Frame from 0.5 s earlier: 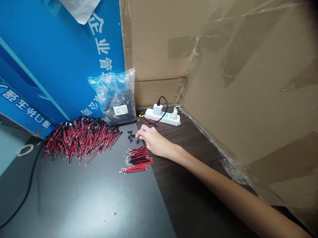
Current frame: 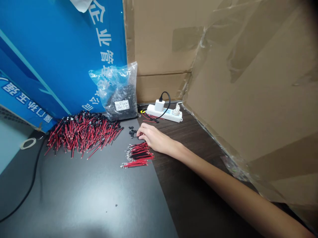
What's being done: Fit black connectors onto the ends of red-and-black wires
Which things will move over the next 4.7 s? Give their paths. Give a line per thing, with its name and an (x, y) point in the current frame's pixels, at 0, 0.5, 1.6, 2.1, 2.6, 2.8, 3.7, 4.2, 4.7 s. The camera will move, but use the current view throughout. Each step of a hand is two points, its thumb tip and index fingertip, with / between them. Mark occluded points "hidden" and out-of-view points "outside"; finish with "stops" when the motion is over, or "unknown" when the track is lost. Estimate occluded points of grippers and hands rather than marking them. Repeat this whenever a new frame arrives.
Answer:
right hand: (143, 135)/(137, 138) (137, 133)/(136, 134) (132, 140)/(131, 140) (136, 134)/(135, 134) (136, 137)/(136, 137) (136, 137)/(136, 137) (137, 135)/(137, 135) (134, 137)/(135, 137) (133, 139)/(134, 140)

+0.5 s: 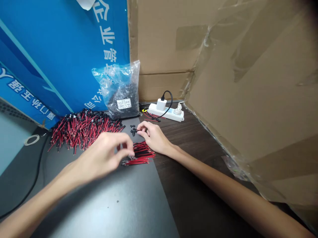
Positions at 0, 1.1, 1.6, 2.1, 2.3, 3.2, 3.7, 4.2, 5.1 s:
small black connector: hidden (133, 137) (129, 132) (130, 134) (131, 133) (132, 132) (132, 133) (132, 136) (127, 131)
left hand: (136, 148)/(128, 147) (137, 141)/(134, 136) (132, 135)/(127, 133) (133, 137)/(129, 133) (133, 137)/(129, 133) (133, 136)/(130, 133) (135, 138)/(130, 134) (137, 140)/(130, 137) (133, 136)/(127, 133)
right hand: (139, 132)/(138, 132) (133, 138)/(133, 138) (138, 132)/(137, 133) (137, 135)/(137, 136) (138, 135)/(138, 136) (139, 133)/(139, 133) (135, 135)/(137, 136) (135, 137)/(136, 138) (135, 139)/(133, 131)

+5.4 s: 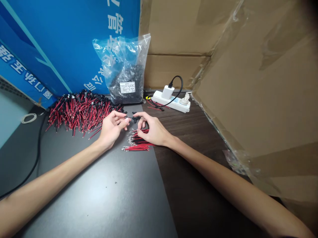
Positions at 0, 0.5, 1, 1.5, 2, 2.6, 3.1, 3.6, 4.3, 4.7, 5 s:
small bunch of red and black wires: (139, 141) (139, 141) (139, 141) (139, 141) (139, 141) (139, 138) (139, 130) (138, 125) (139, 127) stops
left hand: (133, 121)/(124, 118) (133, 122)/(125, 118) (134, 123)/(126, 118) (135, 124)/(128, 119) (135, 124)/(128, 119) (132, 121)/(126, 116) (130, 121)/(125, 116) (129, 120)/(124, 115) (128, 119)/(123, 115) (128, 118)/(123, 115) (121, 114)/(120, 114)
right hand: (139, 131)/(133, 119) (137, 126)/(133, 115) (134, 133)/(132, 123) (137, 125)/(135, 118) (137, 133)/(132, 123) (132, 148)/(129, 123) (133, 136)/(130, 118) (132, 132)/(131, 118) (132, 132)/(137, 132) (133, 130)/(137, 132) (138, 121)/(141, 125)

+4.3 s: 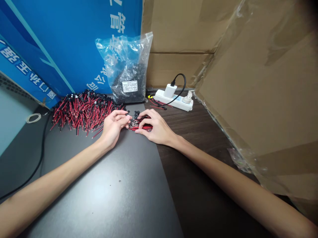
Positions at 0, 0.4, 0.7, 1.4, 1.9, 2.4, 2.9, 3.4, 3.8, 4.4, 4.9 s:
small black connector: (128, 114) (128, 114) (124, 113) (126, 114) (128, 115) (130, 116) (131, 115) (132, 116) (134, 118) (136, 119) (136, 120)
left hand: (131, 118)/(126, 114) (131, 117)/(126, 113) (124, 112)/(123, 113) (126, 115)/(127, 113) (132, 119)/(131, 112) (135, 120)/(132, 114) (136, 120)/(132, 115) (137, 120)/(133, 115) (139, 123)/(135, 117) stops
right hand: (135, 131)/(140, 131) (136, 128)/(140, 130) (141, 119)/(144, 124) (140, 120)/(138, 123) (141, 118)/(140, 121) stops

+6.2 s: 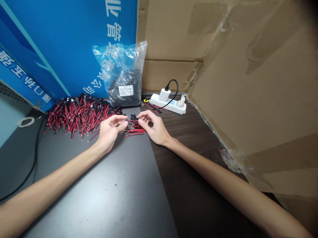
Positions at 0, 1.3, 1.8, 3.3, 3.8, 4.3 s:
small black connector: (127, 120) (122, 115) (129, 118) hidden hidden hidden
left hand: (131, 124)/(127, 119) (121, 117)/(121, 113) (122, 121)/(130, 119) (126, 124)/(130, 124) (124, 123)/(125, 124) (125, 125)/(126, 126)
right hand: (138, 121)/(137, 119) (138, 119)/(138, 123) (146, 115)/(147, 122) (139, 130)/(133, 125) (137, 127)/(134, 123) (136, 122)/(136, 119)

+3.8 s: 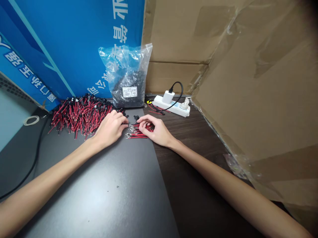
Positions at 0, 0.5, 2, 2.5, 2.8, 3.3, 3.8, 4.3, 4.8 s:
small black connector: hidden (128, 123) (136, 125) (136, 125) (137, 125) (137, 126) stops
left hand: (127, 124)/(128, 125) (128, 126)/(129, 127) (135, 127)/(137, 124) (135, 126)/(136, 124) (136, 127)/(137, 125) (138, 128)/(139, 127) stops

